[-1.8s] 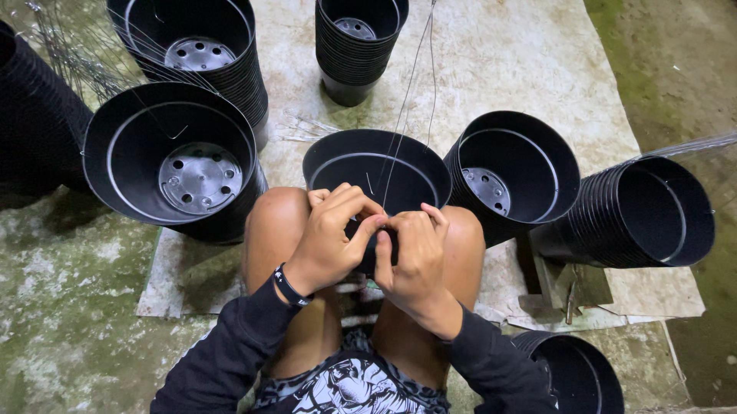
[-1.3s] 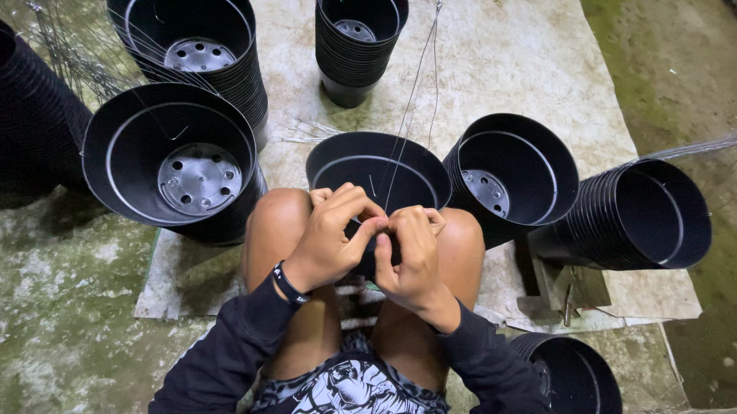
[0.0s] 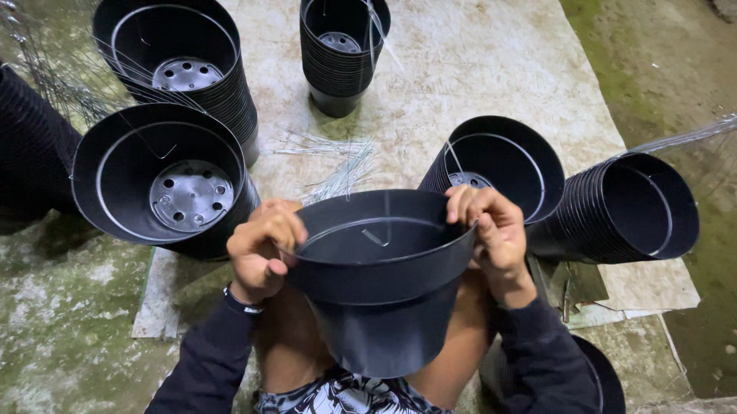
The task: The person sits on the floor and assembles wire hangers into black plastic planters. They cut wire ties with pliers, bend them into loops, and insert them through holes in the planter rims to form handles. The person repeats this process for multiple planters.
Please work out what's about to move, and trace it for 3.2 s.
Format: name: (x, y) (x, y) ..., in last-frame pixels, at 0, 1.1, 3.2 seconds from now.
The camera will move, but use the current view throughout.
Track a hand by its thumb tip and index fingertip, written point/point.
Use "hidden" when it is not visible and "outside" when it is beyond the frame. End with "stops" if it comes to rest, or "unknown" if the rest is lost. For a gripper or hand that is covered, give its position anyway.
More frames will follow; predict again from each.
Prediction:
black plastic planter with wire hanger: (380, 276) (371, 237) (636, 127)
left hand: (282, 275)/(287, 252) (365, 87)/(374, 82) (369, 69)/(369, 58)
right hand: (477, 220)/(472, 224) (397, 300)/(385, 279) (587, 246)/(592, 213)

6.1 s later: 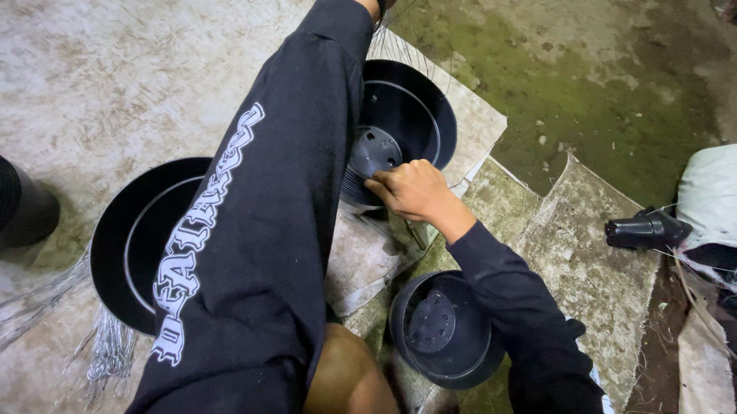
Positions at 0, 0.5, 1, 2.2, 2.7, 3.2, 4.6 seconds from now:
black plastic planter with wire hanger: (397, 124) (395, 124) (409, 104) (392, 130) stops
thin wire hanger with loop: hidden hidden hidden (194, 253) (155, 279) (200, 288) (195, 290)
right hand: (368, 184)/(381, 186) (369, 178)/(376, 174) (404, 133)/(405, 125) (233, 244)/(208, 232) (213, 297)/(174, 286) (222, 272)/(223, 274) (225, 304)/(205, 292)

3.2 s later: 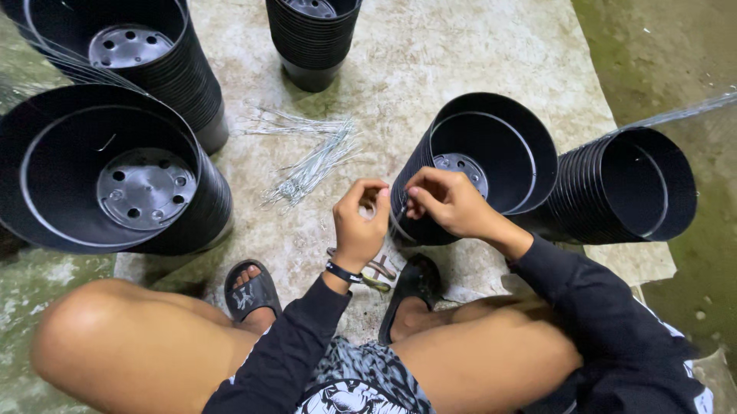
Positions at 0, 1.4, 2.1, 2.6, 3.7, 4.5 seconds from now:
thin wire hanger with loop: (389, 189) (378, 188) (359, 173) (370, 179) (385, 185) (398, 208)
left hand: (388, 191)/(387, 189) (369, 180)/(377, 180) (352, 168)/(359, 168) (350, 165)/(356, 163) (305, 148)/(307, 148) (291, 145)/(294, 147)
right hand: (411, 191)/(407, 192) (399, 211)/(392, 193) (400, 228)/(398, 196) (425, 226)/(422, 199) (474, 232)/(467, 209) (458, 264)/(457, 247)

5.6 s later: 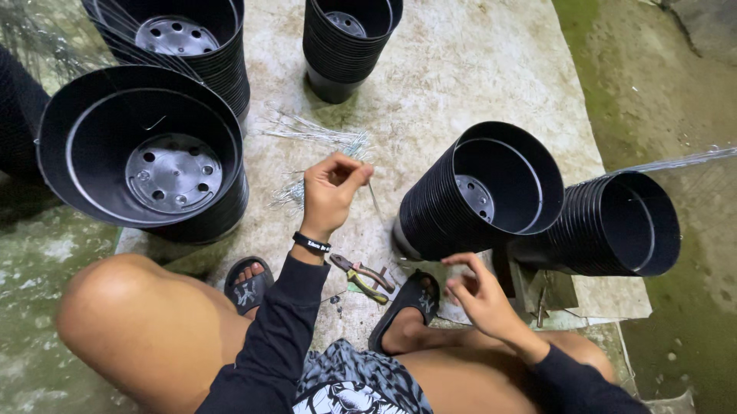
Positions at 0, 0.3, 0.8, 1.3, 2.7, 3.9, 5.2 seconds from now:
thin wire hanger with loop: (374, 198) (377, 220) (378, 219) (372, 214) (317, 261) stops
yellow-handled pliers: (360, 276) (360, 276) (360, 276) (360, 276) (346, 274) (340, 272) (337, 273)
left hand: (369, 169)/(366, 172) (390, 204)/(386, 203) (384, 219)/(378, 215) (375, 213)/(373, 213) (330, 256)/(329, 257) (325, 249)/(328, 251) (325, 250)/(329, 251)
right hand: (450, 280)/(446, 262) (405, 214)/(403, 200) (392, 218)/(393, 212) (380, 208)/(385, 210) (348, 287)/(359, 268) (334, 280)/(328, 277) (323, 282)/(329, 283)

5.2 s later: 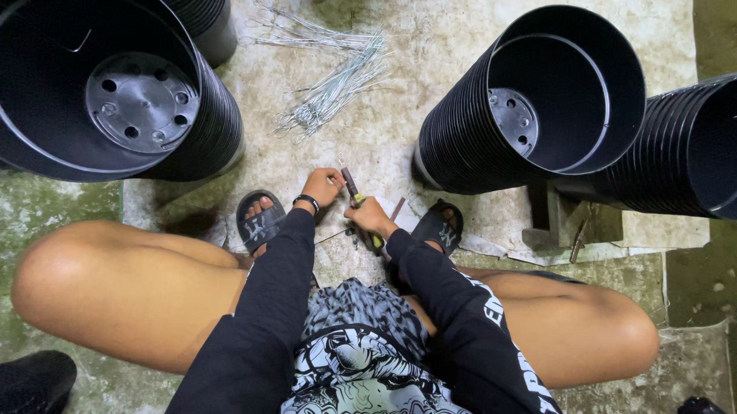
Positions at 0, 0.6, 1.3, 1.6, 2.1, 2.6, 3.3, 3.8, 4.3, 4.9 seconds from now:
thin wire hanger with loop: (335, 184) (339, 180) (340, 178) (341, 178) (339, 177) (343, 174) (374, 130) (356, 154) (347, 127) (333, 140)
yellow-handled pliers: (357, 200) (361, 195) (359, 196) (358, 197) (357, 190) (368, 196) (386, 213) stops
left hand: (343, 177)/(347, 178) (352, 177)/(348, 178) (351, 176)/(349, 177) (349, 176)/(347, 178) (343, 171)/(347, 173) (355, 166)/(352, 167) (385, 124)/(381, 124) (417, 139)/(413, 137) (417, 116)/(414, 113) (395, 145)/(387, 141)
right hand: (343, 210)/(349, 211) (346, 202)/(352, 204) (347, 200)/(353, 201) (346, 198)/(352, 198) (350, 196)/(356, 195) (369, 209)/(383, 192) (393, 131)/(400, 121) (441, 145)/(440, 137) (449, 118)/(455, 118) (417, 151)/(422, 159)

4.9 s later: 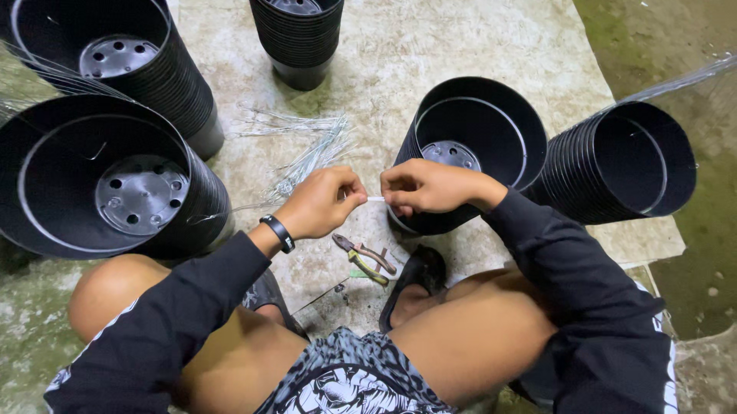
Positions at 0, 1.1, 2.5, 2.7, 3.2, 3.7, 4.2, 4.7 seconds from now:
thin wire hanger with loop: (311, 202) (287, 236) (299, 238) (290, 236) (352, 147) (421, 145) (435, 134) (409, 144)
left hand: (365, 198)/(358, 197) (369, 228)/(363, 226) (355, 219)/(352, 220) (352, 206)/(351, 205) (334, 174)/(334, 188) (414, 182)/(414, 184) (430, 176)/(429, 176) (395, 179)/(395, 182)
right hand: (385, 201)/(392, 207) (377, 229)/(387, 242) (363, 221)/(369, 221) (357, 210)/(367, 208) (413, 111)/(418, 113) (438, 77)/(446, 81) (444, 52)/(449, 66) (434, 49)/(439, 62)

